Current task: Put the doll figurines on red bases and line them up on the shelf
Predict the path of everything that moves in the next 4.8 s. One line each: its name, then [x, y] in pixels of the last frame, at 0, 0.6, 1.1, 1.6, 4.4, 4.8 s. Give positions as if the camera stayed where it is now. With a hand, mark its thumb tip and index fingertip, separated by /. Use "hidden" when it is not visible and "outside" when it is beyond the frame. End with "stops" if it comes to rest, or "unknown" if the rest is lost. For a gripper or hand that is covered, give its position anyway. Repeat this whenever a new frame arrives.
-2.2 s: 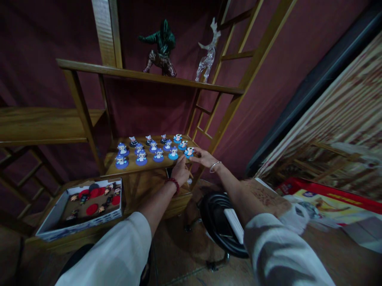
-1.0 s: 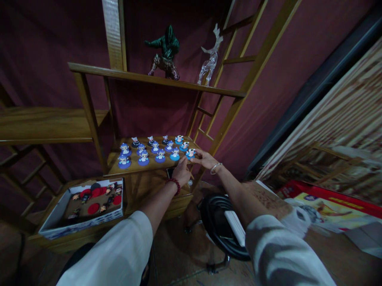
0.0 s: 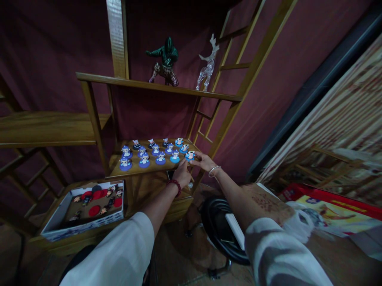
doll figurine in dark outfit: [75, 218] [75, 218] [75, 218] [75, 218] [84, 205] [85, 203]
left hand: [188, 172]/[192, 159] [189, 177]/[193, 164] [183, 186]/[188, 180] [156, 198]/[162, 195] [80, 213]/[87, 205] [80, 209]/[88, 202]
right hand: [190, 162]/[189, 155] [191, 164]/[193, 153] [193, 173]/[192, 171] [153, 200]/[150, 198] [96, 211]/[96, 202] [96, 208]/[95, 200]

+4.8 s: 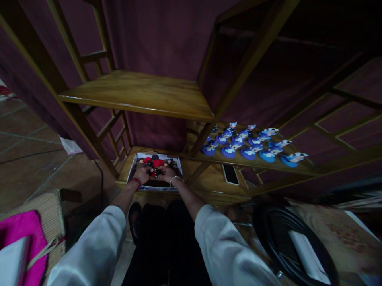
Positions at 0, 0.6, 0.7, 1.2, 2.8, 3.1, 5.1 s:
left hand: [148, 174]/[152, 169] [149, 174]/[152, 168] [149, 173]/[152, 169] [147, 174]/[148, 171] [147, 172]/[148, 162] [145, 169]/[147, 160] [153, 176]/[156, 172]
right hand: [159, 177]/[158, 169] [159, 170]/[153, 165] [156, 171]/[150, 163] [152, 173]/[146, 167] [153, 171]/[148, 161] [154, 169]/[150, 159] [169, 176]/[168, 170]

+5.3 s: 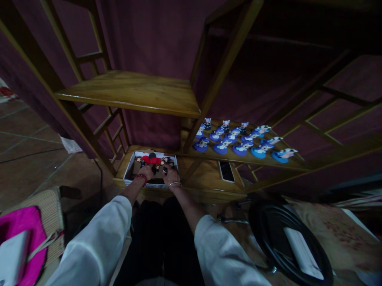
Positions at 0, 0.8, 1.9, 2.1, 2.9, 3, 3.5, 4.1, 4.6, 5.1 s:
dark round base: [152, 156] [152, 156] hidden hidden [153, 161] [152, 163] [152, 170] [152, 177] [154, 177] [156, 179]
left hand: [151, 171]/[154, 165] [152, 168]/[155, 164] [153, 159]/[153, 158] [151, 158]/[153, 158] [151, 161]/[150, 160] [151, 163]/[150, 162] [150, 170]/[150, 169] [150, 178]/[151, 175] [152, 179]/[151, 173] [153, 180]/[152, 177]

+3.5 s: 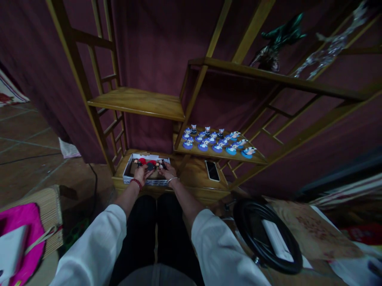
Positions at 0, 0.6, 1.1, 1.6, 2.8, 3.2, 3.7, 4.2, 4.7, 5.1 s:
dark round base: [150, 166] [150, 171] [152, 170] [154, 170] [157, 169] [157, 173] [155, 173] [156, 176] [157, 177] [160, 180]
left hand: [148, 166]/[148, 165] [148, 172]/[148, 170] [150, 171]/[149, 167] [151, 171]/[150, 168] [153, 170]/[154, 165] [154, 172]/[156, 167] [147, 169]/[153, 165] [149, 171]/[155, 168] [149, 172]/[157, 169] [152, 174]/[160, 172]
right hand: [160, 168]/[162, 162] [158, 168]/[160, 164] [158, 166]/[159, 162] [158, 168]/[159, 159] [160, 168]/[156, 157] [160, 171]/[156, 161] [158, 171]/[154, 161] [159, 174]/[155, 164] [159, 176]/[153, 168] [161, 179]/[154, 173]

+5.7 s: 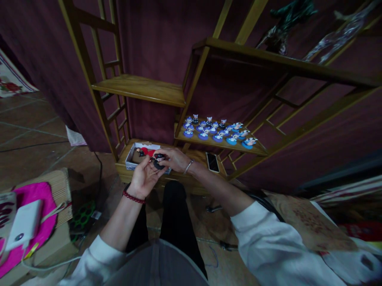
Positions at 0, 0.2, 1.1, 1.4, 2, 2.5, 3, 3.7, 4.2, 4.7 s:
black-haired doll figurine: [159, 158] [158, 158] [154, 155] [155, 152] [155, 151] [153, 143] [150, 143] [147, 139] [142, 127] [137, 116]
dark round base: [158, 164] [157, 164] [154, 161] [154, 159] [154, 158] [152, 152] [149, 151] [147, 147] [142, 138] [138, 127]
left hand: [150, 157]/[158, 156] [150, 156]/[157, 154] [150, 156]/[153, 153] [150, 154]/[154, 150] [150, 153]/[153, 148] [147, 149]/[152, 143] [148, 153]/[150, 146] [148, 149]/[150, 142] [143, 135]/[144, 130] [136, 124]/[139, 120]
right hand: [160, 163]/[152, 157] [160, 162]/[152, 155] [155, 160]/[146, 151] [155, 158]/[145, 148] [155, 156]/[146, 146] [154, 149]/[147, 138] [151, 148]/[143, 138] [150, 145]/[140, 134] [145, 137]/[144, 115] [138, 131]/[135, 115]

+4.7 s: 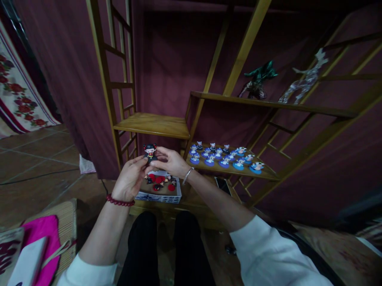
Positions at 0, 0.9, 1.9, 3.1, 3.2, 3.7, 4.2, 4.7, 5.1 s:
black-haired doll figurine: [150, 152] [148, 128] [147, 114] [141, 111] stops
dark round base: [151, 161] [148, 137] [147, 120] [141, 117] [141, 118] hidden hidden hidden hidden
left hand: [150, 159]/[153, 156] [146, 138]/[143, 134] [139, 124]/[143, 119] [136, 120]/[138, 113] [136, 120]/[139, 114] [137, 120]/[140, 116] [136, 120]/[139, 116] [137, 120]/[139, 116] [140, 118]/[140, 117]
right hand: [151, 164]/[148, 150] [148, 140]/[147, 131] [145, 121]/[147, 112] [141, 117]/[145, 109] [140, 118]/[145, 110] [140, 118]/[144, 110] [140, 119]/[141, 114] [141, 116]/[141, 115] [144, 117]/[142, 116]

